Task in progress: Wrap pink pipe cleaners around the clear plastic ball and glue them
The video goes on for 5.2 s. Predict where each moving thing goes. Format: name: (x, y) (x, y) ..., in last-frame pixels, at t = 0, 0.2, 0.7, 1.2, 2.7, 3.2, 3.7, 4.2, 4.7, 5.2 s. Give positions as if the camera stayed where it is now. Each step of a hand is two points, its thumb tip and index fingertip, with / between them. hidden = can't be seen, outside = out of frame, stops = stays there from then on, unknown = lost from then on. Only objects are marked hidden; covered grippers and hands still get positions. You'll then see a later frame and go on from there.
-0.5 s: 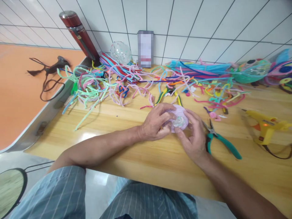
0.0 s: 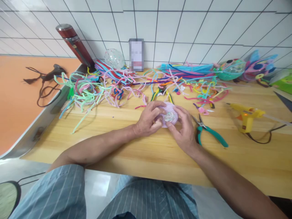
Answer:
right hand: (167, 122)/(172, 107) (168, 122)/(172, 107) (165, 122)/(172, 106) (165, 122)/(173, 106) (163, 117)/(166, 98) (164, 118)/(165, 104) (165, 118)/(168, 104) (165, 118)/(167, 106) stops

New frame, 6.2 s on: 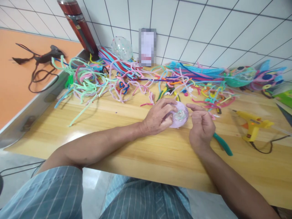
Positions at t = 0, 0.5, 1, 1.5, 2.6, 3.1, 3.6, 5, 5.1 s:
right hand: (192, 113)/(188, 116) (196, 112)/(197, 112) (194, 112)/(199, 110) (197, 110)/(201, 110) (194, 110)/(198, 106) (192, 111)/(198, 105) (193, 112)/(199, 108) stops

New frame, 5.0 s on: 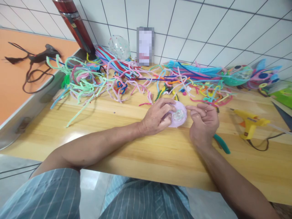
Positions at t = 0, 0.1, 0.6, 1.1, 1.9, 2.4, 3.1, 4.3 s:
right hand: (190, 111)/(198, 107) (190, 111)/(198, 107) (191, 111)/(198, 108) (191, 111)/(198, 109) (191, 111)/(198, 108) (191, 111)/(198, 108) (200, 109)/(197, 110) (170, 122)/(181, 102)

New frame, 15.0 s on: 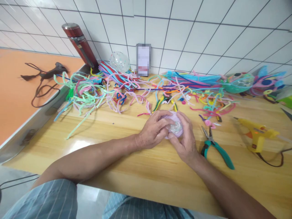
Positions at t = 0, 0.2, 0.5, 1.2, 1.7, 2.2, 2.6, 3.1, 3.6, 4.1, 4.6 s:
left hand: (165, 127)/(175, 124) (166, 127)/(175, 124) (166, 127)/(174, 124) (166, 126)/(174, 124) (166, 127)/(174, 124) (167, 127)/(175, 123) (166, 127)/(180, 121) (166, 127)/(180, 121) (166, 127)/(178, 123) stops

